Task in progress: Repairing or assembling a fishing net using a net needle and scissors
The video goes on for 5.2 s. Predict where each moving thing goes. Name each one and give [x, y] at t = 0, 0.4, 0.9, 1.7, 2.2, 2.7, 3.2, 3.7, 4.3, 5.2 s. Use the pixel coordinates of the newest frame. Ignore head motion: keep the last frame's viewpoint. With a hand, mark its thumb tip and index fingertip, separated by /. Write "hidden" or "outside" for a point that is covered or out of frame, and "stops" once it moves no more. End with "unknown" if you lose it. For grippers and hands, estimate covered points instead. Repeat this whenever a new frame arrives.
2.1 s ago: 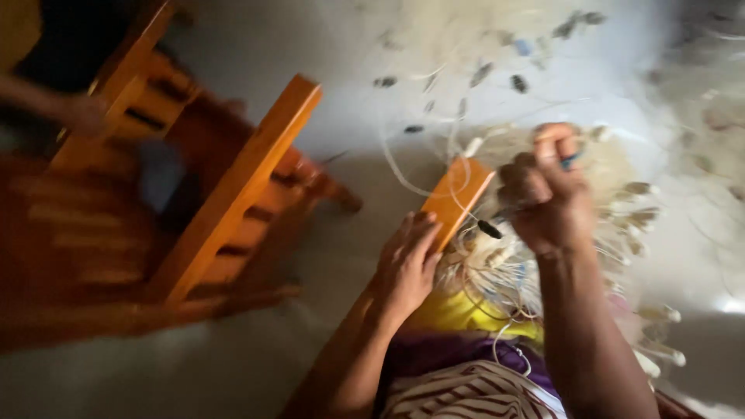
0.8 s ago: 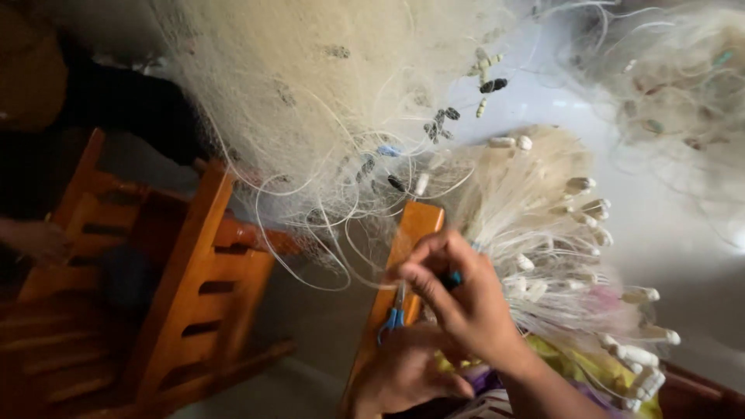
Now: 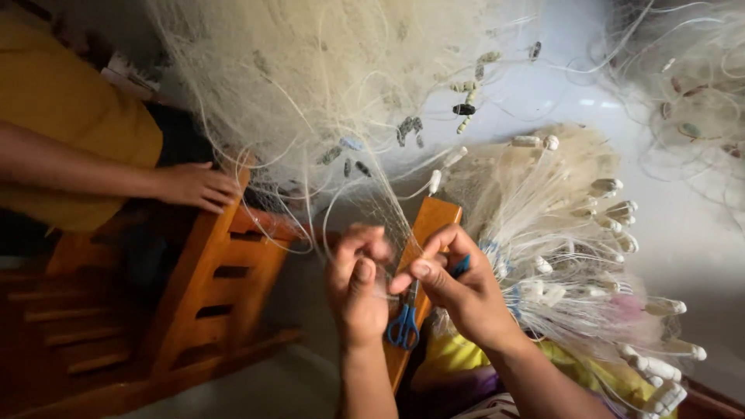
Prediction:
teal plastic net needle: [460, 267] [474, 238] [477, 237] [481, 238] [481, 243] [501, 246] [488, 296] [477, 337] [462, 226] [480, 280]
translucent fishing net with dark weights: [332, 99] [347, 84] [359, 88] [365, 86] [359, 94] [378, 87] [391, 89] [372, 100] [357, 96] [355, 96]
left hand: [363, 269]/[379, 233] [319, 227]/[340, 219] [398, 267]/[396, 199] [407, 251]/[407, 228] [383, 249]/[387, 247] [387, 248]/[387, 245] [413, 263]/[394, 230] [404, 255]/[400, 253] [371, 247]/[376, 244] [359, 241]/[365, 244]
right hand: [417, 265]/[430, 265] [428, 233]/[436, 227] [434, 234]/[440, 230] [449, 239]/[455, 236] [447, 240]/[451, 235] [471, 238]/[467, 230] unknown

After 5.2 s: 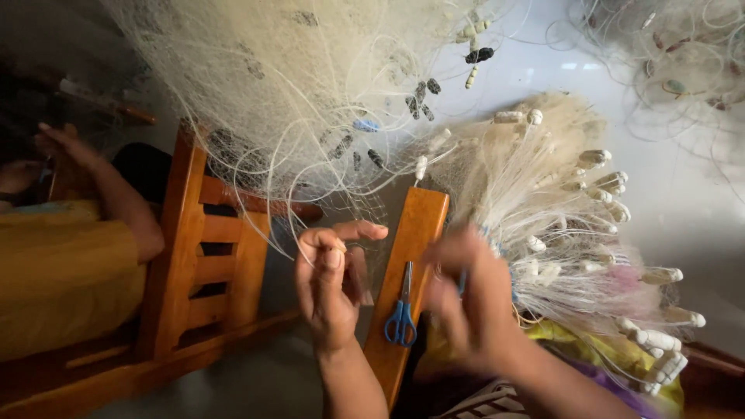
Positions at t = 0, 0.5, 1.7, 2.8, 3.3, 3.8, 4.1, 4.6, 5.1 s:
teal plastic net needle: [462, 280] [419, 407] [325, 336] hidden [339, 263] [345, 285] [425, 262] [342, 236] [356, 200]
translucent fishing net with dark weights: [309, 93] [306, 99] [325, 81] [284, 120] [293, 115] [314, 100] [302, 103] [298, 100] [289, 98]
left hand: [332, 251]/[340, 251] [337, 258]/[343, 260] [375, 256]/[377, 249] [312, 273]/[330, 294] [313, 271]/[342, 289] [318, 261]/[340, 265] [305, 279]/[330, 286] [312, 267]/[328, 265] [329, 277]/[331, 272]
right hand: [420, 265]/[418, 245] [397, 357]/[394, 329] [335, 352]/[343, 339] [357, 259]/[349, 255] [359, 258]/[353, 251] [368, 275]/[394, 273] [367, 335]/[365, 331] [291, 234]/[290, 231] [290, 223]/[283, 212]

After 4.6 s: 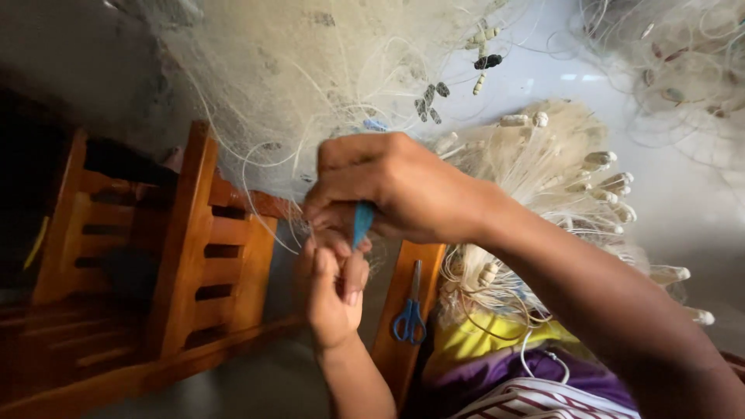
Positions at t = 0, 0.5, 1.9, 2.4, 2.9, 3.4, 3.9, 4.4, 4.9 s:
teal plastic net needle: [362, 221] [376, 187] [385, 171] [446, 357] [414, 408] [413, 415] [371, 326] [338, 255] [335, 348]
translucent fishing net with dark weights: [320, 91] [312, 89] [328, 84] [329, 97] [326, 106] [320, 118] [303, 132] [301, 135] [288, 109]
left hand: [328, 256]/[343, 256] [344, 267]/[346, 263] [349, 264]/[351, 261] [354, 271]/[356, 264] [354, 298]/[356, 289] [346, 291]/[349, 290] [318, 278]/[331, 279] [320, 269]/[335, 263] [311, 264]/[327, 262]
right hand: [313, 218]/[312, 215] [312, 208]/[306, 197] [318, 178]/[314, 174] [384, 337]/[370, 323] [358, 390]/[337, 355] [356, 398]/[333, 363] [393, 324]/[364, 297] [348, 240]/[348, 231] [338, 407]/[324, 405]

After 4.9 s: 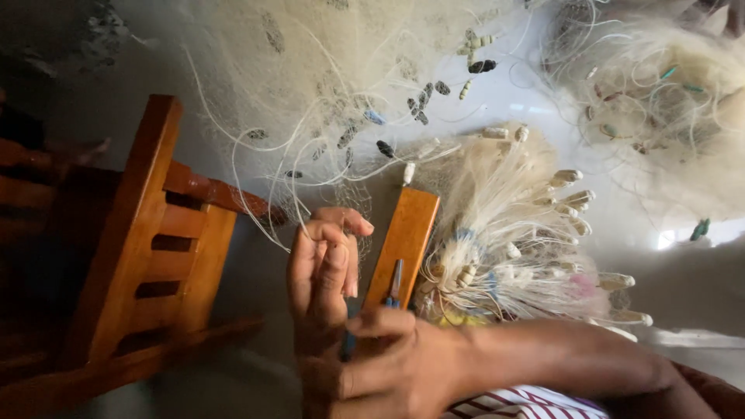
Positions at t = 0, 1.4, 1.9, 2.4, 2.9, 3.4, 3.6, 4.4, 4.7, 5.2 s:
teal plastic net needle: [348, 345] [488, 225] [443, 202] [490, 205] [471, 230] [465, 241] [471, 245] [451, 234] [442, 238] [445, 245]
translucent fishing net with dark weights: [326, 81] [319, 88] [353, 51] [385, 37] [397, 46] [379, 77] [378, 79] [356, 74] [349, 79] [338, 95]
left hand: [335, 252]/[346, 251] [345, 268]/[354, 272] [383, 252]/[386, 251] [393, 231]/[388, 224] [397, 214]/[395, 190] [375, 237]/[380, 236] [391, 230]/[391, 223] [355, 210]/[365, 215] [340, 222]/[348, 222] [364, 219]/[355, 203]
right hand: [358, 408]/[333, 407] [452, 213]/[425, 199] [439, 218]/[399, 211] [450, 210]/[447, 206] [436, 238]/[432, 233] [428, 252]/[427, 246] [433, 255]/[431, 247] [408, 239]/[413, 226] [399, 245]/[402, 234] [403, 253]/[405, 242]

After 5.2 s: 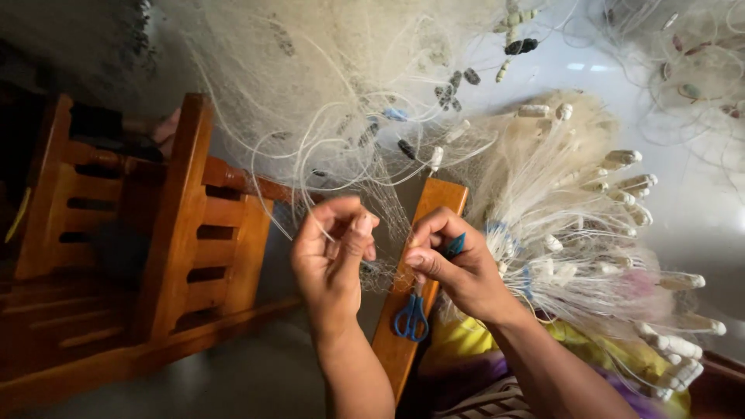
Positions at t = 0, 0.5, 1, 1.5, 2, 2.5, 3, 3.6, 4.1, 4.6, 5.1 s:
teal plastic net needle: [455, 246] [460, 247] [460, 246] [466, 239] [471, 228] [478, 222] [395, 292] [343, 295] [321, 300] [341, 296] [340, 299]
blue-handled scissors: [414, 305] [414, 305] [414, 305] [414, 305] [414, 305] [414, 305] [414, 305] [414, 300] [431, 293] [439, 261] [372, 256]
translucent fishing net with dark weights: [332, 91] [316, 92] [332, 86] [355, 83] [368, 86] [351, 92] [326, 95] [303, 102] [278, 116] [295, 112] [299, 100]
left hand: [365, 222]/[357, 204] [369, 239]/[357, 219] [358, 235]/[362, 226] [341, 258]/[351, 242] [333, 275]/[355, 248] [392, 282]/[350, 247] [360, 334]/[352, 242] [302, 261]/[319, 245] [274, 265]/[297, 251] [294, 264]/[315, 251] [303, 275]/[319, 258]
right hand: [409, 255]/[412, 242] [416, 258]/[417, 247] [416, 257]/[417, 246] [421, 249]/[422, 237] [420, 237]/[422, 226] [447, 230]/[448, 211] [384, 310]/[389, 287] [404, 309]/[401, 288] [416, 316]/[426, 300] [428, 280]/[418, 258] [355, 269]/[362, 276]

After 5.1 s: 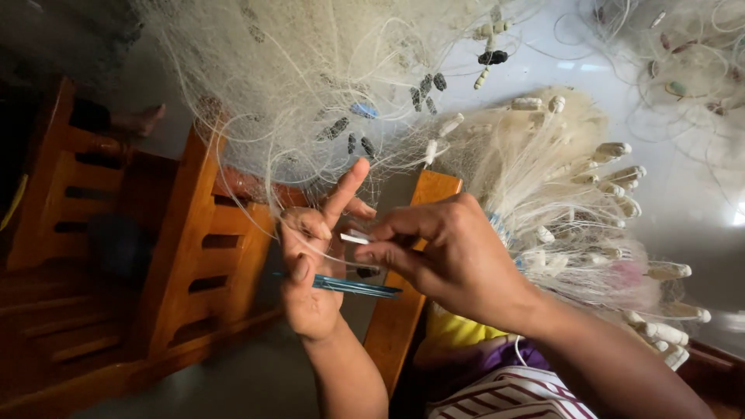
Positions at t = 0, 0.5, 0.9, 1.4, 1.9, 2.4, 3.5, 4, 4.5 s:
teal plastic net needle: [343, 284] [339, 286] [344, 289] [347, 294] [354, 294] [334, 296] [326, 279] [602, 180] [562, 95]
blue-handled scissors: [372, 243] [353, 237] [353, 235] [397, 273] [392, 267] [458, 244] [397, 259] stops
translucent fishing net with dark weights: [303, 81] [302, 85] [317, 86] [340, 88] [350, 88] [341, 87] [289, 91] [275, 100] [291, 93]
left hand: [306, 259]/[321, 243] [306, 258]/[321, 245] [304, 257]/[324, 241] [303, 260]/[333, 241] [309, 260]/[341, 239] [290, 254]/[317, 239] [300, 256]/[320, 235] [317, 234]/[308, 228] [306, 219]/[310, 228]
right hand: [359, 254]/[365, 261] [350, 247]/[345, 227] [357, 249]/[344, 223] [360, 263]/[362, 279] [359, 250]/[382, 278] [468, 210]/[457, 206] [358, 293]/[346, 269] [556, 213]/[541, 171] [520, 141]/[514, 106]

